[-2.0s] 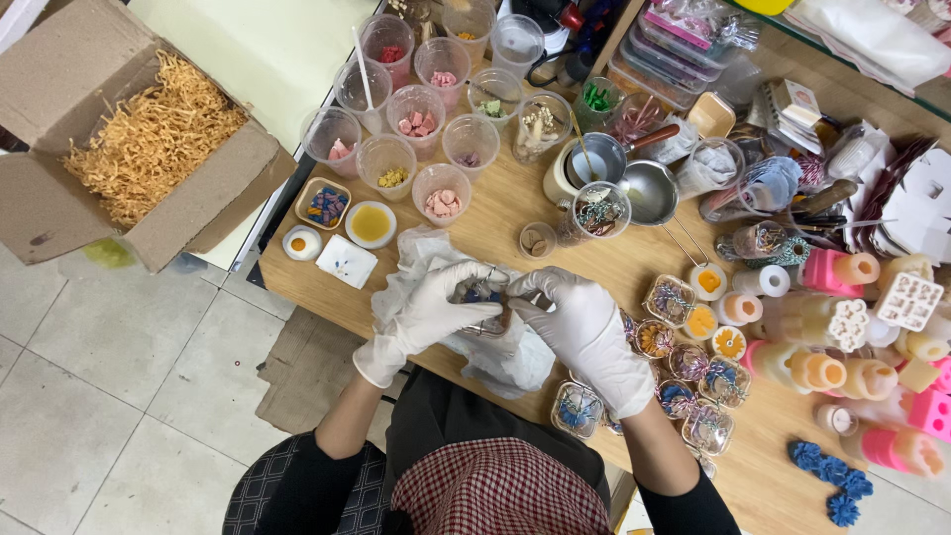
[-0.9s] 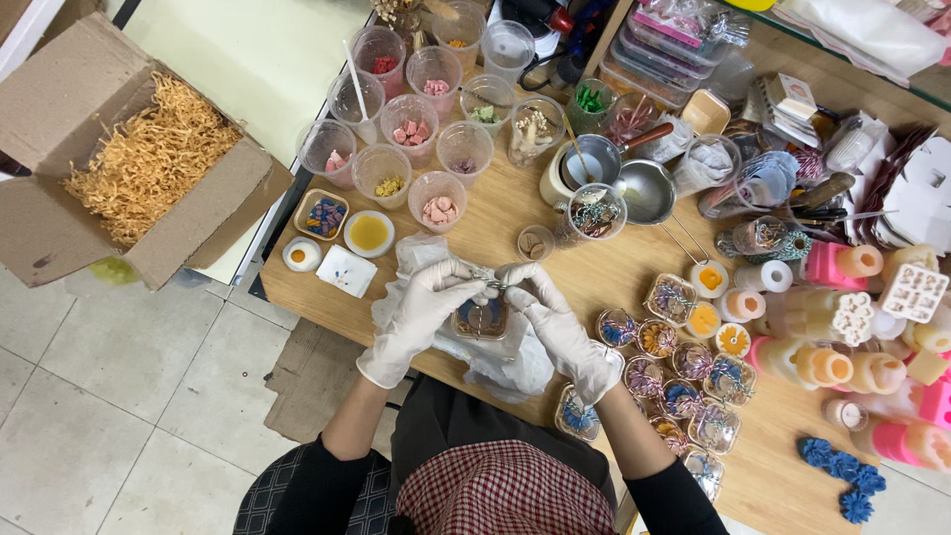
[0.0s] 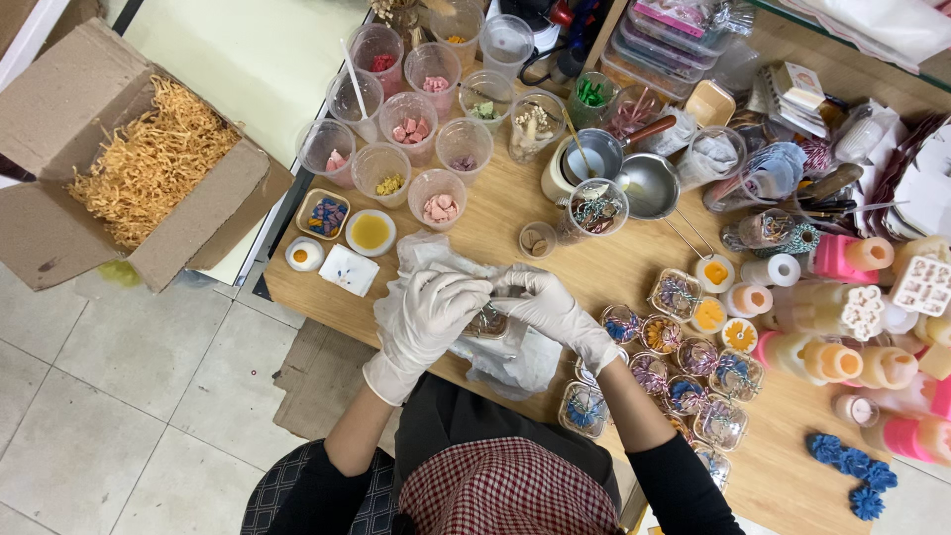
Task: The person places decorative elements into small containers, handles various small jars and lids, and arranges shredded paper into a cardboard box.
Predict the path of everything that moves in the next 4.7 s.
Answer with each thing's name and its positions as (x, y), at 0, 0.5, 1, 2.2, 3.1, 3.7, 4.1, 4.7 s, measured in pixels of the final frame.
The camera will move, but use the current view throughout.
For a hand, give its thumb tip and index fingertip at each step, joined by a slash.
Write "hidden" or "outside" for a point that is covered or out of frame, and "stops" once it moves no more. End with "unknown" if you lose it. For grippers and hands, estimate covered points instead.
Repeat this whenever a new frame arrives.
left hand: (479, 307)/(479, 299) (481, 306)/(484, 295) (480, 310)/(480, 301) (474, 318)/(476, 311) (451, 338)/(448, 336) (439, 312)/(432, 313) (433, 302)/(419, 282) (466, 312)/(458, 298)
right hand: (493, 305)/(486, 287) (501, 299)/(492, 295) (499, 300)/(494, 294) (505, 297)/(500, 291) (532, 286)/(523, 275) (541, 299)/(530, 291) (529, 301)/(531, 279) (513, 302)/(518, 294)

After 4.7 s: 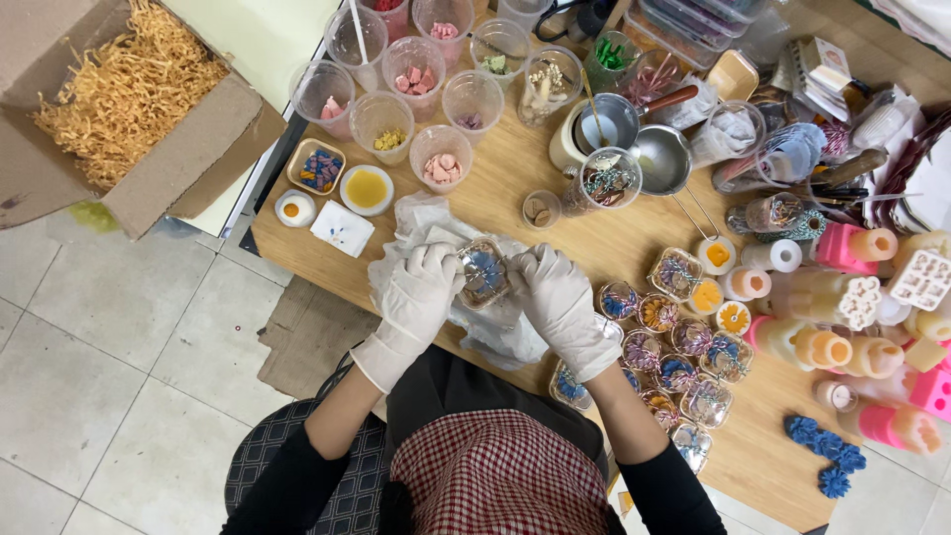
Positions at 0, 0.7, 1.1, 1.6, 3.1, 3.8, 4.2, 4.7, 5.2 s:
left hand: (462, 283)/(455, 268) (475, 283)/(478, 279) (476, 285)/(475, 270) (481, 282)/(479, 267) (482, 277)/(477, 268) stops
right hand: (513, 276)/(518, 267) (511, 274)/(520, 262) (507, 275)/(504, 262) (502, 271)/(503, 254) (504, 273)/(508, 266) (490, 293)/(492, 268) (488, 286)/(491, 271) (487, 293)/(492, 278) (498, 275)/(496, 265)

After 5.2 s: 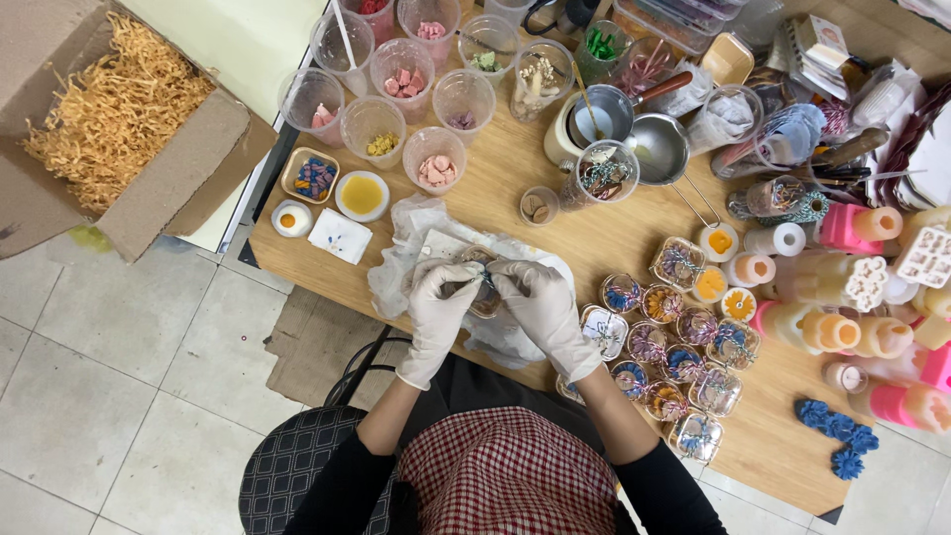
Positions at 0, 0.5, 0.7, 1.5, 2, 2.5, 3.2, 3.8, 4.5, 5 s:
square clear box with blue flower and striped twine: (480, 284) (479, 283) (479, 282) (478, 284) (475, 290) (477, 291) (482, 288) (532, 292) (662, 252) (647, 243)
left hand: (479, 283)/(469, 275) (480, 287)/(472, 277) (478, 288)/(469, 278) (465, 291)/(455, 286) (471, 312)/(451, 270) (463, 291)/(460, 279) (466, 274)/(457, 255) (485, 284)/(487, 262) (617, 245)/(618, 221) (606, 234)/(613, 219)
right hand: (495, 277)/(493, 267) (492, 288)/(496, 281) (498, 278)/(500, 270) (503, 278)/(503, 274) (512, 279)/(517, 267) (503, 280)/(507, 271) (493, 248)/(493, 231) (531, 310)/(542, 288) (675, 422)/(677, 408) (638, 463)/(635, 451)

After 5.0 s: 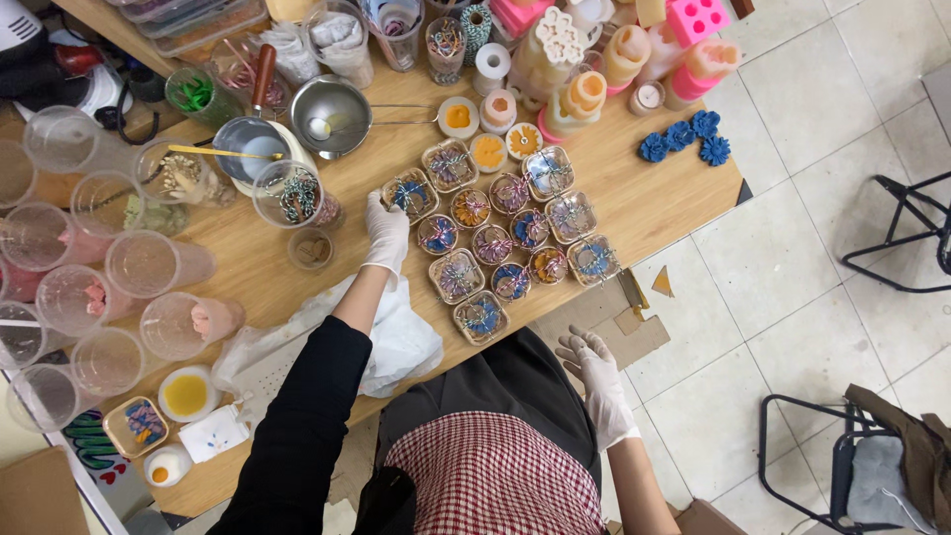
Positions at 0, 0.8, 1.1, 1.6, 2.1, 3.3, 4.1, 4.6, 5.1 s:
square clear box with blue flower and striped twine: (409, 195) (408, 195) (406, 200) (406, 200) (406, 200) (408, 193) (423, 242) (430, 235) (422, 235)
round clear container with blue flower and twine: (437, 233) (437, 233) (437, 237) (428, 237) (547, 283) (539, 305) stops
left hand: (395, 206)/(387, 191) (394, 208)/(383, 189) (389, 211)/(359, 205) (373, 311)/(349, 278) (413, 310)/(395, 277) (422, 211)/(380, 162) (411, 250)/(398, 236) (419, 234)/(393, 226) (438, 168)/(428, 179)
right hand: (575, 339)/(571, 329) (525, 329)/(531, 311) (428, 261)/(442, 212) (432, 253)/(433, 224) (529, 303)/(562, 260) (532, 345)/(587, 306) (539, 354)/(590, 314) (540, 359)/(590, 319) (549, 364)/(601, 329)

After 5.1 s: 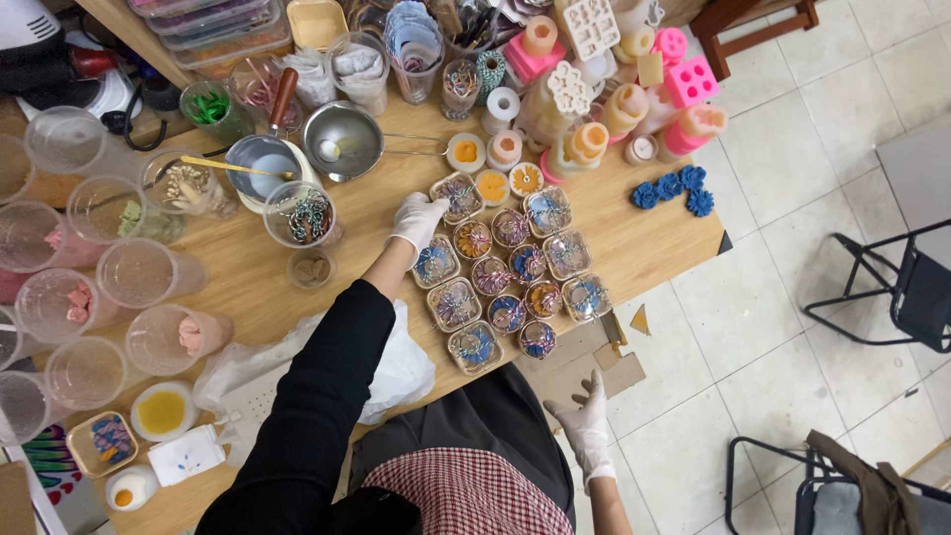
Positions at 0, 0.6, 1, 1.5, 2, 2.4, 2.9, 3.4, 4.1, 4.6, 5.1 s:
square clear box with purple flower and twine: (458, 196) (457, 194) (443, 204) (443, 204) (449, 198) (408, 209) (405, 211) (401, 212) (395, 206) stops
left hand: (448, 200)/(436, 210) (451, 197)/(423, 190) (409, 274)/(403, 272) (289, 351)/(288, 338) (262, 385)/(256, 363) (277, 377)/(273, 356) (283, 384)/(281, 360) (343, 345)/(338, 323) (418, 318)/(408, 300) (442, 426)/(412, 436) (417, 409)/(369, 350)
right hand: (545, 403)/(598, 370) (545, 401)/(592, 359) (569, 411)/(581, 368) (437, 234)/(461, 197) (425, 218)/(466, 186) (387, 237)/(431, 184) (380, 242)/(420, 189) (374, 241)/(410, 187) (478, 263)/(489, 220) (478, 285)/(483, 243) (456, 283)/(456, 245)

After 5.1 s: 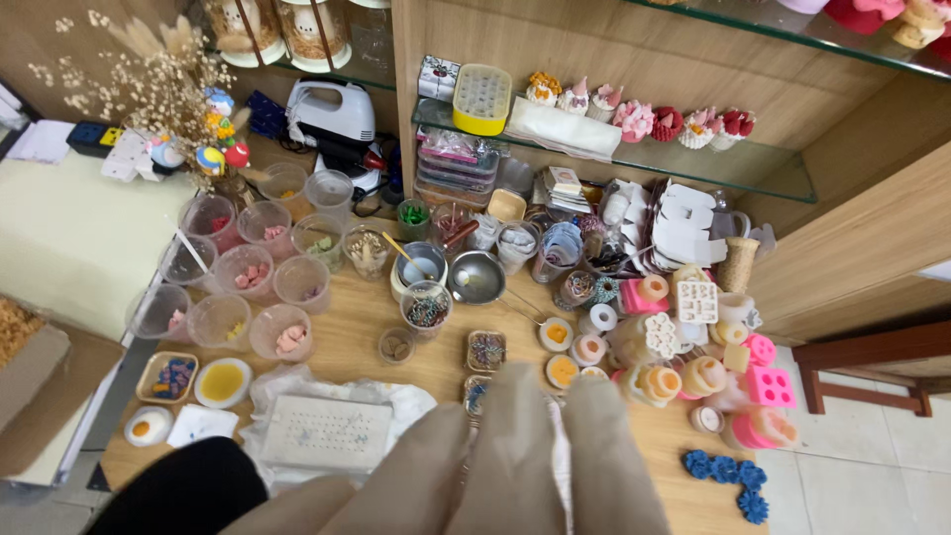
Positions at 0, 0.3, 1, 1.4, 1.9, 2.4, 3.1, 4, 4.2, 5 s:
stack of clear plastic dome lids: hidden hidden hidden outside outside outside outside (454, 235) (458, 291) (452, 375)
stack of round gold bases: hidden hidden hidden outside outside outside outside (411, 232) (418, 282) (320, 359)
left hand: (485, 454)/(475, 397) (387, 393)/(386, 331) (346, 330)/(281, 245) (341, 297)/(271, 202) (369, 247)/(319, 163) (438, 175)/(419, 103) (455, 183)/(449, 122) (431, 266)/(431, 212) (433, 312)/(434, 260) (303, 343)/(333, 340)
right hand: (516, 430)/(532, 398) (488, 411)/(504, 380) (422, 338)/(437, 316) (549, 71)/(576, 15) outside outside outside (424, 277)/(496, 224) (432, 322)/(499, 281) (445, 381)/(468, 357)

